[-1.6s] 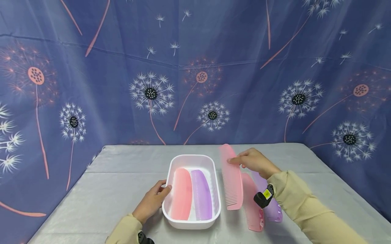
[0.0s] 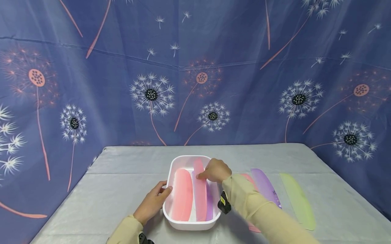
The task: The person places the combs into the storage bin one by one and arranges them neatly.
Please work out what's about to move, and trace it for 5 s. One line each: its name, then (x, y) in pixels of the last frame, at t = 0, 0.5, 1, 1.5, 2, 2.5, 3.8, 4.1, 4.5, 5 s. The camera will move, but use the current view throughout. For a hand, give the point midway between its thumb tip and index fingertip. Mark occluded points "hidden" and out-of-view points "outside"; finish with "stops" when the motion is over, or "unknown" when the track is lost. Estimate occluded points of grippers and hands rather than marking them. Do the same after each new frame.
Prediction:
right hand: (205, 180) (204, 181) (206, 180) (212, 177) (219, 171) (229, 169) (257, 176) (258, 179) (257, 181) (255, 186)

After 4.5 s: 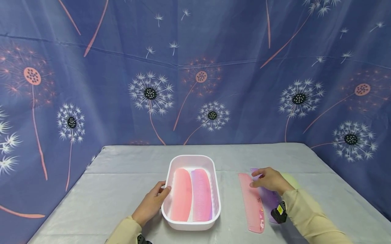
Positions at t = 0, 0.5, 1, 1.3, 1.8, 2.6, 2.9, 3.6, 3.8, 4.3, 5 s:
pink comb with flower print: (252, 202) (252, 202) (252, 202) (252, 202) (251, 201) (250, 200) (251, 199) (247, 193) (244, 191) (234, 186) (208, 181)
right hand: (256, 182) (255, 186) (255, 191) (256, 189) (255, 188) (255, 185) (257, 183) (248, 177) (245, 175) (234, 170) (209, 163)

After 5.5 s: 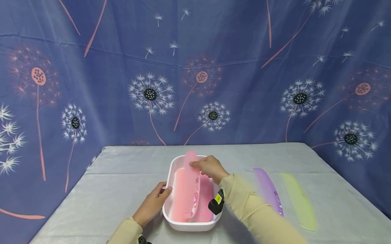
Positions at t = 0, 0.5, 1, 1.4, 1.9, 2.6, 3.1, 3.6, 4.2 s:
pink comb with flower print: (191, 184) (184, 191) (181, 194) (183, 195) stops
right hand: (195, 169) (188, 177) (188, 181) (191, 183) (193, 183) (218, 174) (232, 174) (246, 174) (258, 175)

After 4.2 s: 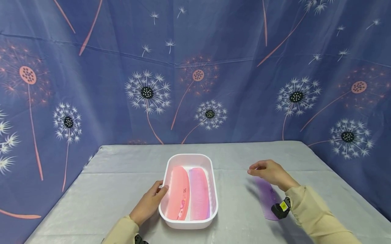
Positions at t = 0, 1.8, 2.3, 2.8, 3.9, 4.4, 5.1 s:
purple comb with flower print: (266, 195) hidden (265, 194) (262, 196) (240, 182) (219, 179) (202, 184)

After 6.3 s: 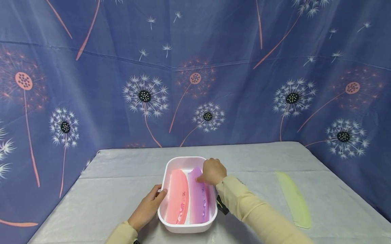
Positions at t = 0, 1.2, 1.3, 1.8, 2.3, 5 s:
right hand: (204, 180) (234, 172) (237, 172) (251, 174) (266, 173) unknown

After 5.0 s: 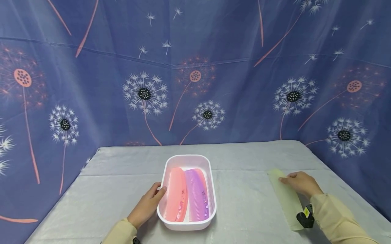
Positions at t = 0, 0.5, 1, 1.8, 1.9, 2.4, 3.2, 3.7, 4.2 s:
pale green comb: hidden (272, 191) (258, 185) (233, 178) (230, 177) (205, 176) (179, 187) (175, 192) (176, 191)

